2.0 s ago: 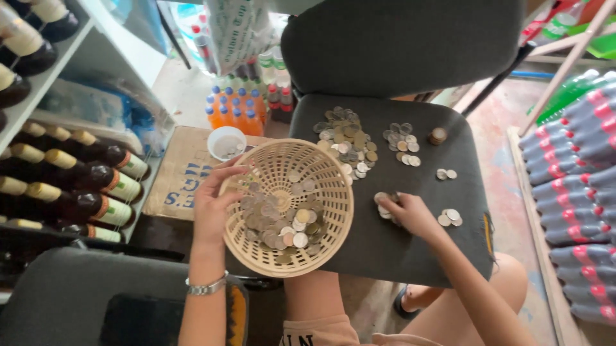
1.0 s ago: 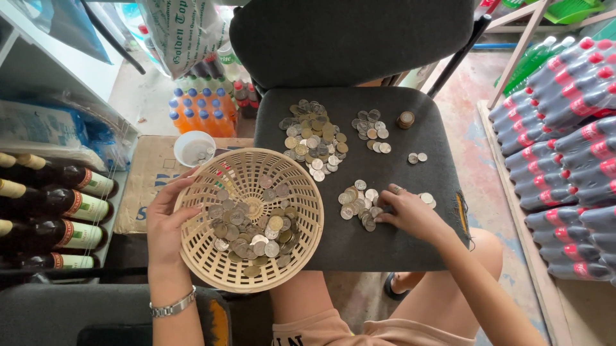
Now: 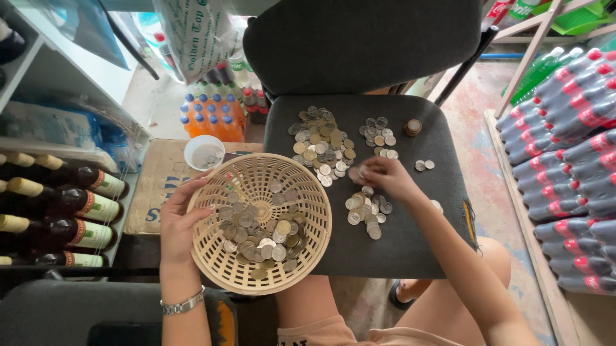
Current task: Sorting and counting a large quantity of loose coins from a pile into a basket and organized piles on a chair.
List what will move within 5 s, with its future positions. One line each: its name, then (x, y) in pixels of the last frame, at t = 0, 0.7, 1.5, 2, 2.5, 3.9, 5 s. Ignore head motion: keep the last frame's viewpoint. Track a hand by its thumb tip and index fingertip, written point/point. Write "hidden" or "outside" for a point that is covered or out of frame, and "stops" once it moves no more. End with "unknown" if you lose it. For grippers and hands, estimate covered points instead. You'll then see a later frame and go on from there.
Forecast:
left hand: (216, 210)/(207, 182) (212, 210)/(203, 183) (204, 213)/(194, 185) (205, 213)/(195, 184) (209, 212)/(199, 183) stops
right hand: (362, 172)/(360, 164) (372, 165)/(371, 155) (383, 218)/(388, 209) (381, 214)/(384, 201) (399, 130)/(399, 128) (343, 207)/(347, 193) (362, 211)/(355, 198)

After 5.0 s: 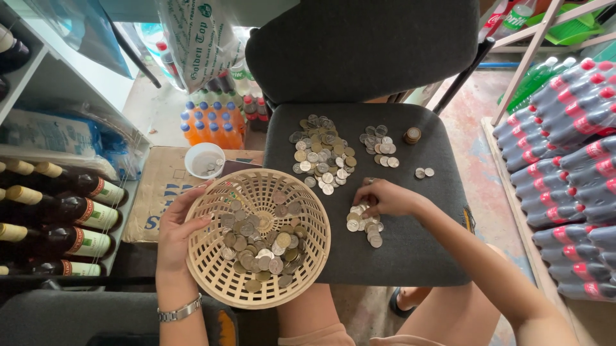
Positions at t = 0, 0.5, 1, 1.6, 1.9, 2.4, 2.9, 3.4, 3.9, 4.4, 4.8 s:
small bunch of silver coins: hidden hidden hidden hidden hidden hidden hidden hidden (373, 233) (361, 198) (344, 157)
right hand: (363, 218)/(356, 205) (356, 221)/(359, 214) (330, 148)/(336, 147) (362, 195)/(362, 191) (352, 234)/(354, 218) (328, 155)/(330, 150) (383, 169)/(385, 164) (373, 245)/(372, 224) (365, 246)/(363, 238) (368, 195)/(354, 190) (331, 152)/(332, 155)

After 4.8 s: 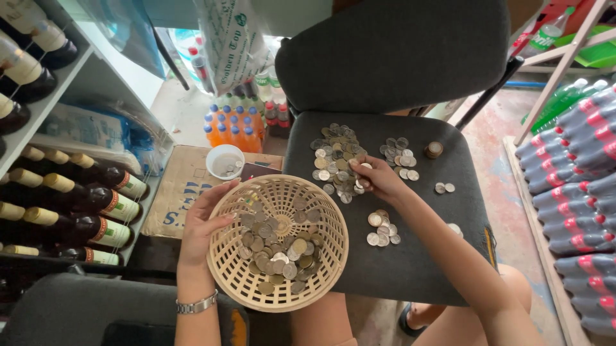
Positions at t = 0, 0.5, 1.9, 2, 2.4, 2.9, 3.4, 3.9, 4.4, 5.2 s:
small bunch of silver coins: (364, 168) (380, 168) (360, 155) hidden hidden hidden hidden hidden hidden hidden
few silver coins: hidden hidden hidden hidden (381, 239) (375, 236) (368, 179) (343, 159) hidden hidden
right hand: (351, 162)/(352, 165) (381, 163)/(374, 161) (365, 140)/(353, 139) (372, 131)/(356, 131) (381, 229)/(387, 222) (370, 251)/(376, 244) (369, 175)/(363, 177) (343, 154)/(342, 156) (381, 197)/(383, 199) (375, 214)/(375, 212)

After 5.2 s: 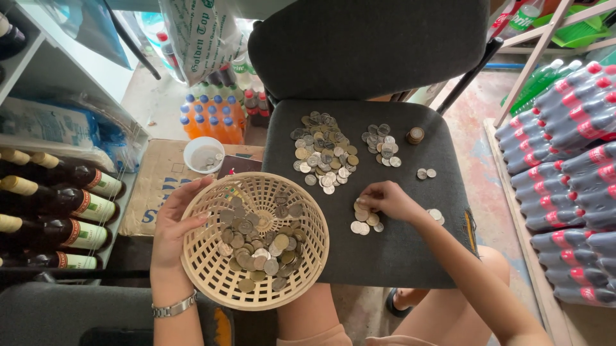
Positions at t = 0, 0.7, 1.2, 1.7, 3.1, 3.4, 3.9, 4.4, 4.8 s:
short stack of bronze coins: (363, 205) (377, 191) (378, 189) (378, 189) (378, 189) (376, 196) (420, 132) hidden hidden
right hand: (359, 201)/(359, 199) (377, 187)/(377, 184) (359, 226)/(364, 215) (354, 218)/(356, 208) (373, 198)/(379, 174) (370, 205)/(377, 190) (424, 121)/(425, 123) (396, 133)/(416, 131) (412, 138)/(410, 138)

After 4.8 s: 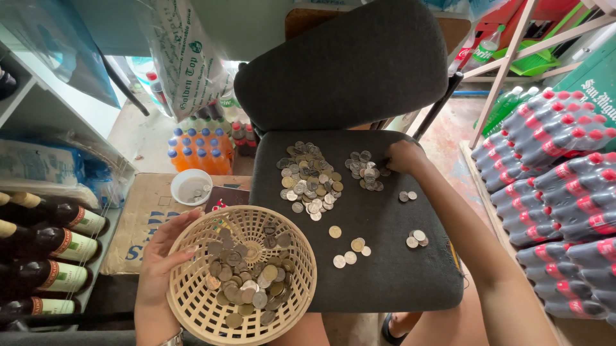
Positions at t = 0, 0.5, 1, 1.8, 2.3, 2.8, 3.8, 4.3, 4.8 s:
beige plastic basket: (242, 276) (241, 276) (240, 277) (240, 277) (242, 276) (241, 277) (252, 277) (251, 257) (246, 258)
gold coin: (335, 232) (335, 232) (335, 232) (335, 232) (335, 232) (335, 232) (335, 232) (330, 213) (325, 194)
left hand: (196, 249)/(190, 217) (196, 251)/(188, 217) (195, 251)/(188, 217) (194, 250)/(187, 216) (196, 250)/(189, 215) (195, 250)/(189, 215) (212, 254)/(200, 214) (207, 242)/(199, 208) (197, 242)/(188, 204)
right hand: (392, 164)/(391, 164) (386, 174)/(384, 159) (391, 189)/(387, 174) (384, 159)/(382, 145) (406, 161)/(404, 144) (381, 166)/(387, 151) (360, 249)/(362, 233) unknown

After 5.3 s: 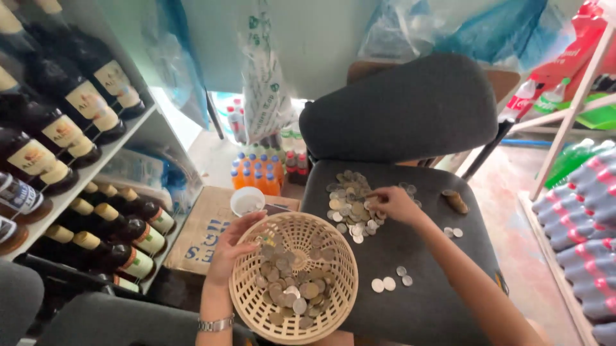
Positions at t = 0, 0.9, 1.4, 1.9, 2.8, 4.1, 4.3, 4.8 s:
beige plastic basket: (294, 278) (290, 277) (290, 277) (290, 280) (294, 276) (308, 257) (296, 248) (366, 236)
pair of small silver coins: (404, 276) (402, 281) (416, 271) hidden hidden hidden hidden hidden
pair of large silver coins: (383, 284) (383, 284) (383, 284) (383, 284) (360, 209) hidden hidden hidden
left hand: (260, 248)/(257, 214) (256, 250)/(251, 216) (256, 250)/(251, 216) (254, 251)/(250, 216) (260, 250)/(255, 216) (261, 257)/(278, 230) (259, 252)/(270, 225) (362, 271)/(384, 262)
right hand: (370, 207)/(368, 198) (403, 288)/(407, 275) (416, 268)/(422, 264) (414, 258)/(429, 251) (359, 211)/(365, 201) (335, 261)/(334, 252) (365, 248)/(366, 238) (387, 242)/(370, 232)

